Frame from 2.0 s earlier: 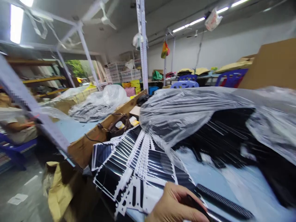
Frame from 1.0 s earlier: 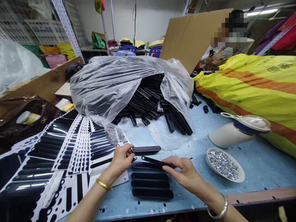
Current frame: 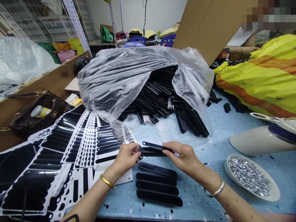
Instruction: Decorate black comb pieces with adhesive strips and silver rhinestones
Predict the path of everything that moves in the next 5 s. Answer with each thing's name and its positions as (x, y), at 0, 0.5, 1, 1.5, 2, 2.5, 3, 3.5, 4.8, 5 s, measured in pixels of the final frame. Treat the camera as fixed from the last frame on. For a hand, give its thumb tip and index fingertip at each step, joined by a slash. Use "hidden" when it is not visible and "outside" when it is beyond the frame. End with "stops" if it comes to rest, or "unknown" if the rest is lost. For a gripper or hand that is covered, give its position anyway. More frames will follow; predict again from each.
black adhesive strip: (157, 147) (152, 153) (151, 153) (151, 153) (152, 152) (154, 154) (155, 156) (157, 157) (159, 157) (160, 158)
black comb piece: (153, 152) (153, 156) (152, 156) (152, 155) (152, 154) (154, 155) (155, 158) (156, 159) (159, 160) (159, 160)
left hand: (140, 153)/(142, 147) (141, 155)/(143, 150) (141, 155)/(144, 151) (141, 155)/(144, 151) (143, 155)/(144, 151) (145, 150)/(143, 153) (145, 150)/(143, 153) (148, 153)/(145, 156) (146, 153)/(145, 157) (146, 153)/(145, 157)
right hand: (165, 148)/(161, 147) (167, 155)/(161, 155) (164, 154)/(159, 155) (164, 155)/(161, 159) (163, 156)/(160, 158) (163, 156)/(159, 159) (164, 158)/(161, 161) (163, 157)/(161, 160) (179, 161)/(176, 157) (169, 157)/(168, 156)

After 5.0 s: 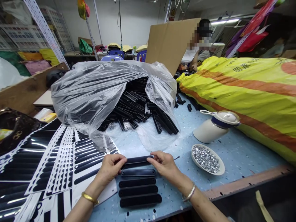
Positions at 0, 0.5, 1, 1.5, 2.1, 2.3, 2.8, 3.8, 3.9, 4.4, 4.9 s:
black adhesive strip: (138, 160) (137, 159) (136, 160) (133, 164) (135, 163) (137, 164) (141, 166) hidden hidden hidden hidden
black comb piece: (138, 162) (137, 162) (136, 164) (133, 166) (135, 165) (137, 166) (140, 167) (146, 165) stops
thin black pick tool: (176, 158) (176, 158) (176, 158) (176, 158) (174, 160) (174, 160) (172, 161) (158, 164) (156, 163) (155, 163) hidden
left hand: (127, 159)/(127, 163) (126, 158)/(127, 163) (126, 159)/(128, 164) (126, 160)/(129, 165) (126, 160)/(129, 165) (126, 160)/(128, 166) (129, 169)/(134, 164) (147, 168)/(149, 164) (147, 168)/(150, 165) stops
right hand: (149, 158)/(149, 157) (149, 149)/(151, 158) (146, 153)/(150, 158) (138, 156)/(148, 156) (153, 144)/(156, 155) (150, 157)/(153, 163) (178, 159)/(170, 159) (162, 164)/(159, 169) (160, 162)/(157, 168) (161, 163)/(159, 174) (157, 163)/(156, 168)

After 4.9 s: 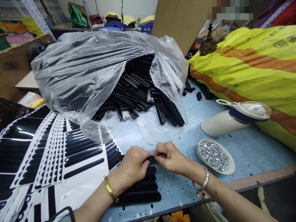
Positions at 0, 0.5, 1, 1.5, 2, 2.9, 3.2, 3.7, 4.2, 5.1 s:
black comb piece: (146, 160) (147, 160) (146, 159) (146, 158) (145, 158) (147, 159) (147, 159) (147, 159) (146, 158) (135, 166)
thin black pick tool: hidden hidden hidden hidden (168, 150) (175, 151) stops
left hand: (147, 162)/(151, 161) (147, 161)/(151, 160) (147, 161)/(150, 162) (147, 161)/(150, 162) (148, 161)/(152, 158) (148, 161)/(147, 160) (147, 160)/(147, 160) (147, 160)/(147, 160) (147, 159)/(148, 159) (114, 186)/(113, 191)
right hand: (158, 158)/(156, 163) (157, 160)/(157, 161) (153, 157)/(157, 160) (156, 156)/(157, 163) (168, 150)/(165, 151) (154, 156)/(155, 161) (155, 156)/(155, 161) (154, 154)/(156, 159) (149, 151)/(157, 164) (143, 167)/(144, 156)

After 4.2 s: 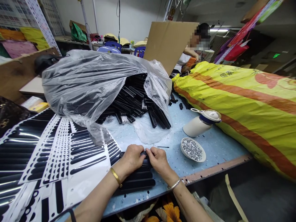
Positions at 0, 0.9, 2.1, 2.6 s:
black comb piece: (143, 154) (135, 159) (141, 156) (142, 157)
bunch of black comb pieces: (138, 175) (136, 177) (132, 165) (131, 170)
left hand: (143, 155)/(144, 155) (120, 173)/(118, 179) (134, 169)/(129, 170) (134, 173)/(130, 167)
right hand: (145, 148)/(152, 159) (141, 160)/(141, 152) (135, 166)/(142, 165) (135, 170)/(137, 160)

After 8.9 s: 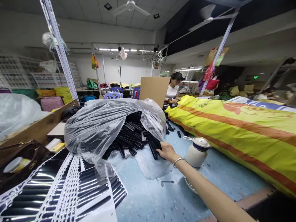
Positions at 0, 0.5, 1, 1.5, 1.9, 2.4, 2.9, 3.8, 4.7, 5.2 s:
black comb piece: hidden hidden (146, 150) (128, 177) (126, 176) (123, 182) stops
black comb piece: (154, 148) (155, 149) (150, 152) (143, 184) (143, 186) (143, 187) (136, 205) (142, 207) (143, 207) (142, 202)
black comb piece: hidden hidden (154, 151) (147, 183) (147, 183) (147, 183) (147, 183) (156, 181) outside outside
right hand: (158, 149)/(159, 147) (157, 151)/(159, 148) (147, 148)/(151, 148) (143, 177)/(146, 183) (163, 185)/(161, 182) (170, 184)/(168, 183) (168, 183)/(167, 183) (157, 187)/(160, 189) outside (157, 221)/outside

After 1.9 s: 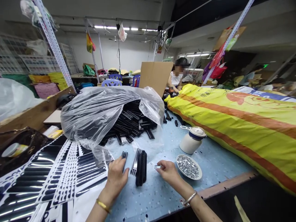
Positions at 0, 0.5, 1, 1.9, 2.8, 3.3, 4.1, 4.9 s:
black comb piece: (139, 169) (139, 169) (132, 184) (137, 186) (138, 186) (138, 182) (140, 186) (139, 186)
black comb piece: (144, 166) (144, 166) (144, 166) (152, 165) (150, 212) (142, 198) (140, 194) (140, 193)
left hand: (125, 167)/(126, 160) (140, 182)/(138, 173) (127, 200)/(129, 195) (128, 198)/(128, 189) (124, 192)/(131, 182) (125, 201)/(131, 192) (126, 203)/(126, 188) (132, 166)/(133, 159)
right hand: (158, 168)/(156, 166) (165, 167)/(163, 166) (162, 167)/(162, 167) (153, 170)/(155, 172) (160, 219)/outside (150, 197)/(154, 200) (155, 198)/(148, 183) (160, 175)/(156, 173)

